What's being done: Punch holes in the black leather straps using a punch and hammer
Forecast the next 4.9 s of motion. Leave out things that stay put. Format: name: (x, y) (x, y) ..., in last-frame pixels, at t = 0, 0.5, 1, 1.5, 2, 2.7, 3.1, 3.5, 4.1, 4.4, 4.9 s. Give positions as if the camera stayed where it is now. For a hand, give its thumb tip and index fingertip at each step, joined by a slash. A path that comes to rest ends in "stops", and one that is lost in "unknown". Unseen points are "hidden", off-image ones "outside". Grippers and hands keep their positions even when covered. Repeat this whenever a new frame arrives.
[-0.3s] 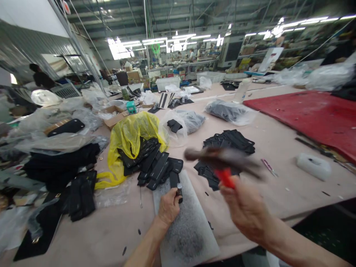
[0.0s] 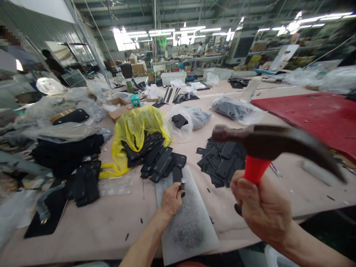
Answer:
claw hammer with red and black handle: (251, 178) (234, 195) (225, 205) (232, 213) stops
metal hole punch: (182, 186) (187, 186) (180, 191) (171, 180) (161, 181) (159, 184) (159, 183) (160, 183) (160, 183) (159, 182) (169, 177)
black leather strap: (177, 178) (177, 178) (177, 178) (177, 178) (177, 184) (207, 171) (220, 153) stops
black leather strap: (178, 159) (178, 159) (178, 159) (178, 159) (178, 159) (178, 159) (177, 161) (188, 159) (181, 205) (180, 203) (180, 206)
left hand: (180, 192)/(183, 192) (183, 194)/(183, 191) (180, 193)/(182, 191) (176, 185)/(178, 183) (170, 186)/(171, 184) (164, 186)/(166, 185) (165, 186)/(166, 185) (165, 186)/(167, 185) (165, 186)/(166, 185) (165, 186)/(167, 184) (175, 179)/(176, 178)

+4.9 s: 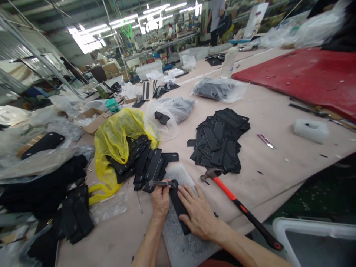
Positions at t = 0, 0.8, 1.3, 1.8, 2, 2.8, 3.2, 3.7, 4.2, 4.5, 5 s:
claw hammer with red and black handle: (237, 202) (237, 202) (237, 202) (232, 202) (231, 205) (207, 177) (219, 178) (238, 198) stops
metal hole punch: (161, 183) (166, 183) (167, 181) (171, 181) (172, 182) (172, 183) (171, 182) (169, 181) (161, 181) (159, 190) (166, 198)
black leather strap: (181, 208) (181, 208) (181, 208) (181, 208) (181, 208) (181, 208) (181, 208) (181, 208) (181, 205) (178, 193) (173, 185)
left hand: (168, 184)/(170, 181) (172, 184)/(174, 181) (172, 183)/(174, 181) (173, 184)/(175, 182) (172, 185)/(174, 184) (172, 185)/(173, 186) (172, 185)/(174, 184) (172, 185)/(174, 182) (167, 184)/(169, 182) (169, 193)/(171, 189) (174, 200)/(177, 195)

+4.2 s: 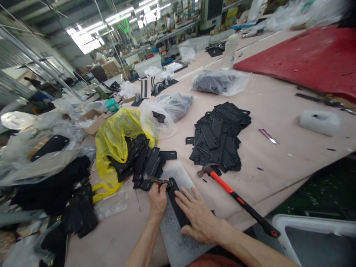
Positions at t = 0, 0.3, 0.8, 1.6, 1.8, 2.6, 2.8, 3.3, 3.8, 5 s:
claw hammer with red and black handle: (234, 194) (234, 194) (234, 194) (234, 194) (234, 194) (265, 175) (214, 200) (214, 194) (227, 194) (233, 199)
metal hole punch: (158, 180) (156, 190) (163, 196) (171, 195) (172, 196) (175, 192) (176, 195) (176, 194) (174, 195) (154, 198)
black leather strap: (179, 203) (175, 192) (171, 184) stops
left hand: (164, 183)/(166, 181) (165, 192)/(168, 188) (170, 198)/(173, 194) (175, 197)/(178, 193) (175, 198)/(178, 192) (175, 199)/(178, 198) (175, 199)/(178, 199) (175, 199)/(178, 200) (175, 199)/(177, 194) (164, 199)/(166, 195)
right hand: (181, 235)/(174, 199) (180, 218)/(172, 188) (182, 204)/(176, 186) (182, 202)/(176, 186) (201, 190)/(198, 178) (226, 198)/(220, 195) (204, 211)/(213, 216) (203, 211)/(210, 213) (220, 193)/(223, 198) (182, 200)/(176, 195)

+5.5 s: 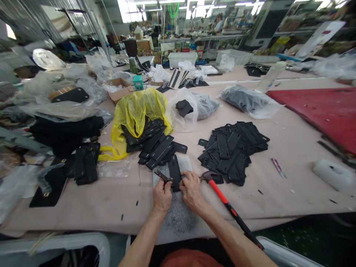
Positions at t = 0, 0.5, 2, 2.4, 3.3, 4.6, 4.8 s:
metal hole punch: (163, 177) (163, 177) (167, 179) (168, 180) (169, 181) (167, 177) (165, 177)

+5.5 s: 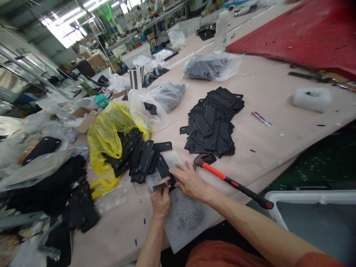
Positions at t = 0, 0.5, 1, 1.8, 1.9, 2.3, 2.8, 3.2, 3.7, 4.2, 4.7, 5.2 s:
claw hammer with red and black handle: (229, 179) (229, 179) (229, 179) (228, 189) (224, 185) (205, 180) (203, 183) (202, 178) (218, 181) (215, 181) stops
metal hole punch: (160, 186) (156, 184) (162, 184) (165, 181) (166, 182) (167, 182) (168, 183) (166, 181) (158, 183) (149, 182) (140, 203) outside
black leather strap: (165, 172) (165, 172) (165, 172) (165, 172) (165, 172) (165, 172) (165, 172) (165, 172) (165, 172) (165, 172) (161, 172) (173, 164)
left hand: (167, 185)/(169, 179) (164, 183)/(166, 179) (166, 184)/(169, 179) (168, 185)/(170, 181) (167, 185)/(169, 181) (167, 186)/(169, 184) (167, 186)/(170, 185) (167, 186)/(169, 184) (163, 185)/(166, 180) (157, 183)/(160, 178) (147, 202)/(151, 197) (132, 265)/(134, 255)
right hand: (178, 183)/(169, 171) (178, 182)/(168, 171) (178, 182)/(169, 171) (210, 181)/(214, 183) (205, 177)/(211, 183) (178, 191)/(183, 193) (175, 194)/(181, 196) (181, 187)/(187, 192) (199, 177)/(193, 173) (175, 185)/(171, 183) (163, 186)/(164, 176) (167, 176)/(165, 172)

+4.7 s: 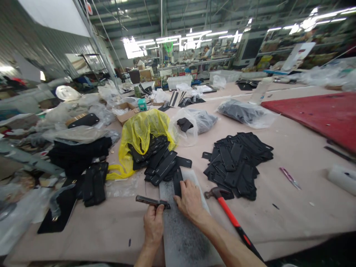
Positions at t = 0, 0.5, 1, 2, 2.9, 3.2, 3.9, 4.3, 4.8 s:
metal hole punch: (153, 202) (121, 260) outside outside outside outside outside outside outside
black leather strap: (178, 182) (194, 180) (198, 186) stops
thin metal pick: (146, 193) (146, 193) (146, 191) outside outside outside outside outside outside
left hand: (161, 204)/(164, 202) (131, 259)/(130, 251) outside outside outside outside outside outside outside
right hand: (178, 196)/(181, 187) (187, 189)/(184, 184) (144, 197)/(147, 193) outside outside outside outside outside outside

